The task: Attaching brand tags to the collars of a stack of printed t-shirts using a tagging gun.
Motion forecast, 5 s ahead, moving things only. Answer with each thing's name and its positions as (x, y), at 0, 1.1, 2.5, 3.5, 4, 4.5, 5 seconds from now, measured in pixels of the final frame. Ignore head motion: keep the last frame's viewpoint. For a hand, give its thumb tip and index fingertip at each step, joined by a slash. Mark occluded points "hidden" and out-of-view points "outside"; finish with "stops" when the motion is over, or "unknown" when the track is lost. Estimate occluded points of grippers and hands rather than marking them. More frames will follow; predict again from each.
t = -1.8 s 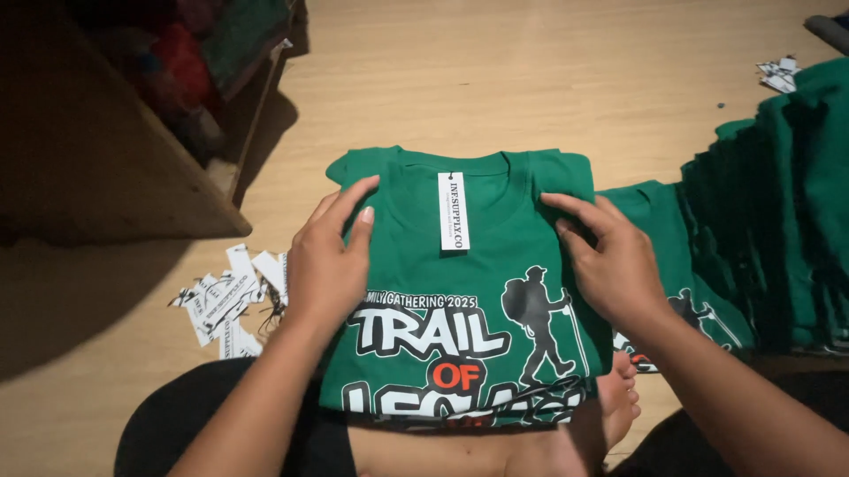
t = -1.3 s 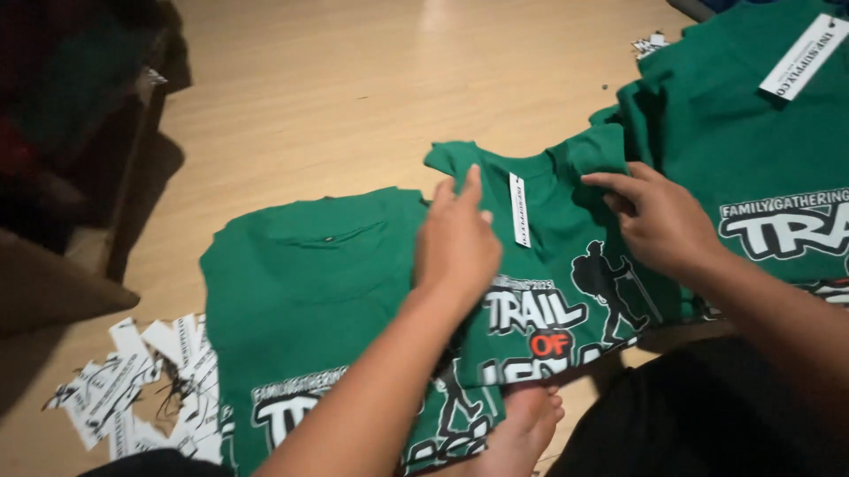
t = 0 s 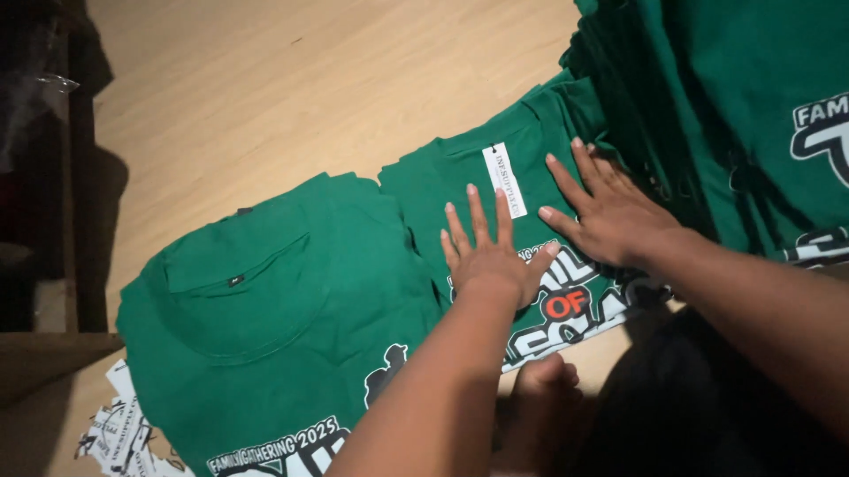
folded green printed t-shirt: (524, 228) (516, 256) stops
white brand tag with black string: hidden hidden hidden hidden hidden (204, 382) (183, 391)
left hand: (550, 242)/(498, 196) (488, 228)/(467, 157) (261, 280)/(256, 246) (170, 335)/(151, 301) (190, 428)/(189, 429) (188, 433)/(195, 434) (116, 429)/(129, 411)
right hand: (546, 211)/(555, 161) (538, 224)/(519, 194) (277, 292)/(263, 257) (271, 262)/(281, 256) (265, 256)/(277, 254) stops

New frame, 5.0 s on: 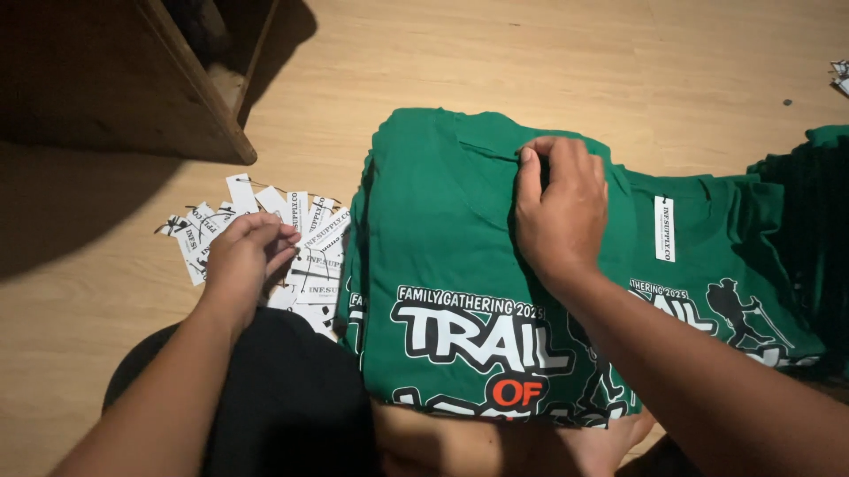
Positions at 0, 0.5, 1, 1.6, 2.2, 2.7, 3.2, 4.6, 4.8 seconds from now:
white brand tag with black string: (328, 231) (340, 250) hidden hidden hidden (395, 267) (403, 267) stops
left hand: (272, 226)/(279, 220) (362, 116)/(358, 98) (499, 153)/(499, 149) (498, 148)/(482, 126) (511, 139)/(506, 135) (506, 159)/(504, 156) (513, 158)/(508, 156) stops
right hand: (524, 155)/(527, 159) (529, 157)/(531, 157) (546, 162)/(537, 147) (542, 166)/(531, 150) (537, 159)/(526, 157) (536, 163)/(534, 162) stops

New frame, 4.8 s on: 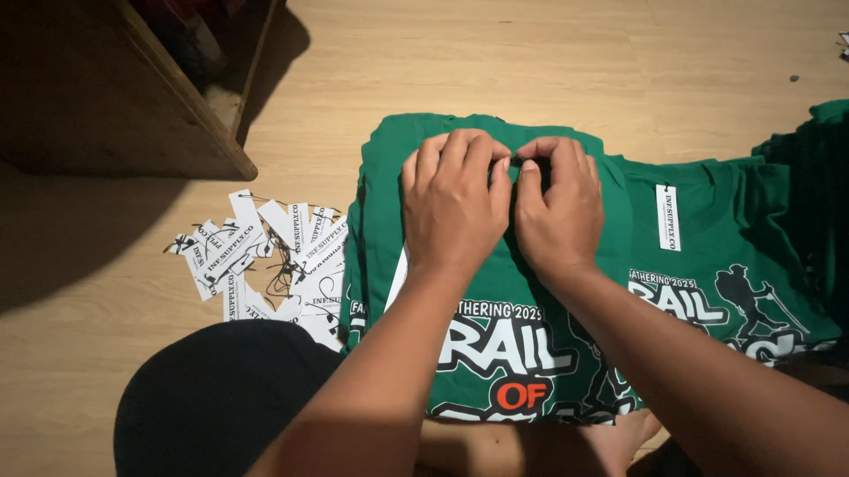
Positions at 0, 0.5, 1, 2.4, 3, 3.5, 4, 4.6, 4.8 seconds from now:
white brand tag with black string: (397, 280) (397, 260) (402, 265) (508, 247) (501, 212) (488, 221) (496, 229) stops
left hand: (505, 160)/(500, 158) (506, 170)/(511, 160) (510, 168)/(511, 164) (504, 173)/(502, 178) (502, 177)/(501, 180) (484, 189)/(477, 162) (496, 205)/(478, 178) (506, 207)/(481, 176) (507, 204)/(492, 153)
right hand: (525, 171)/(523, 163) (539, 178)/(524, 162) (538, 181)/(524, 164) (590, 144)/(593, 136) (663, 171)/(655, 165) (617, 174)/(603, 147) (525, 187)/(515, 172) (528, 188)/(507, 165) (530, 188)/(506, 164)

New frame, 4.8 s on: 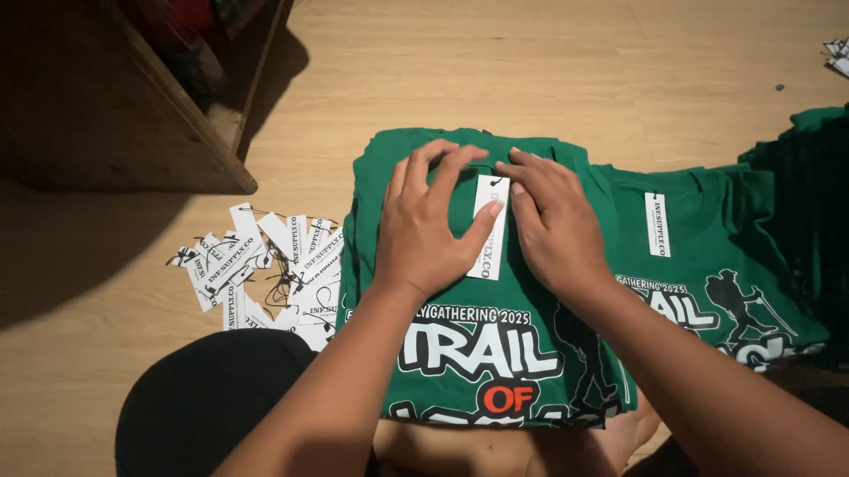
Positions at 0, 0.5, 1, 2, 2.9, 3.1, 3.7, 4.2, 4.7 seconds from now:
white brand tag with black string: (488, 228) (491, 227) (491, 227) (498, 218) (496, 209) (499, 212) (487, 181) stops
left hand: (496, 206)/(480, 158) (498, 206)/(490, 171) (497, 206)/(494, 171) (517, 212)/(483, 179) (525, 246)/(503, 180) (540, 276)/(507, 181) (480, 195)/(497, 178) (479, 197)/(497, 173) (477, 202)/(496, 176)
right hand: (519, 191)/(495, 169) (523, 184)/(521, 181) (528, 180)/(522, 180) (517, 229)/(519, 214) (519, 229)/(522, 219) (516, 231)/(531, 212) (541, 222)/(542, 211) (524, 200)/(508, 196) (515, 238)/(503, 211)

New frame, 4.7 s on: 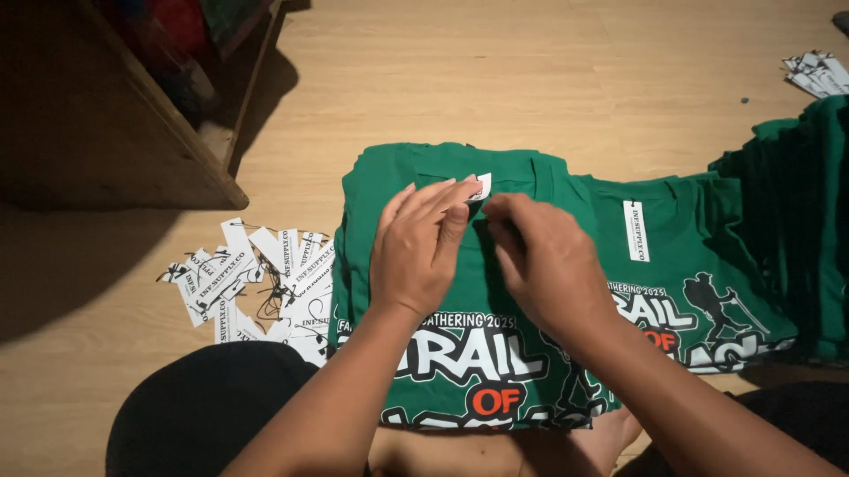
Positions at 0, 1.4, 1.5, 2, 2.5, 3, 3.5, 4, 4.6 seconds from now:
right hand: (503, 242)/(490, 215) (468, 266)/(490, 249) (476, 258)/(497, 231) (486, 252)/(497, 227) (549, 230)/(553, 209) (508, 222)/(492, 204) (482, 240)/(488, 231) (477, 257)/(492, 238) (486, 257)/(501, 235)

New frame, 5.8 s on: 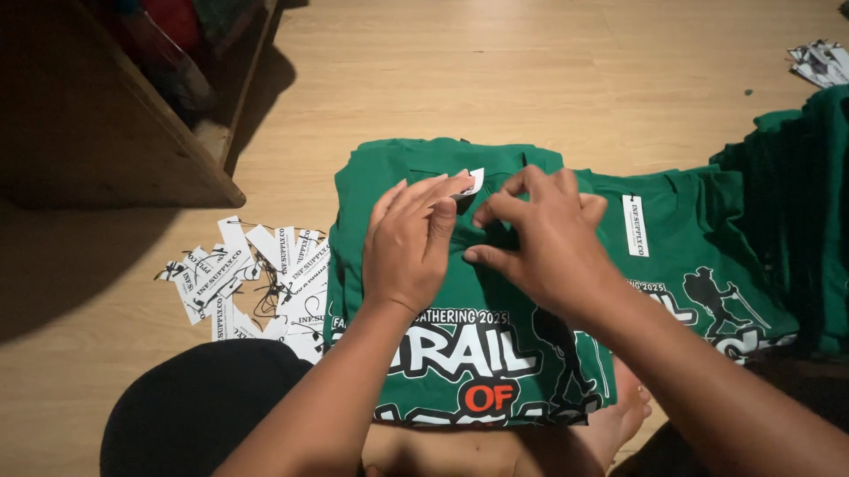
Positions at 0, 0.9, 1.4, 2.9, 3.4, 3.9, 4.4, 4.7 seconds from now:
left hand: (450, 198)/(473, 179) (461, 209)/(479, 180) (461, 209)/(478, 179) (467, 213)/(482, 181) stops
right hand: (475, 255)/(484, 228) (473, 258)/(475, 231) (472, 262)/(470, 234) (537, 203)/(547, 169) (493, 240)/(503, 187) (492, 238)/(489, 193) (486, 242)/(486, 213) (484, 237)/(489, 220)

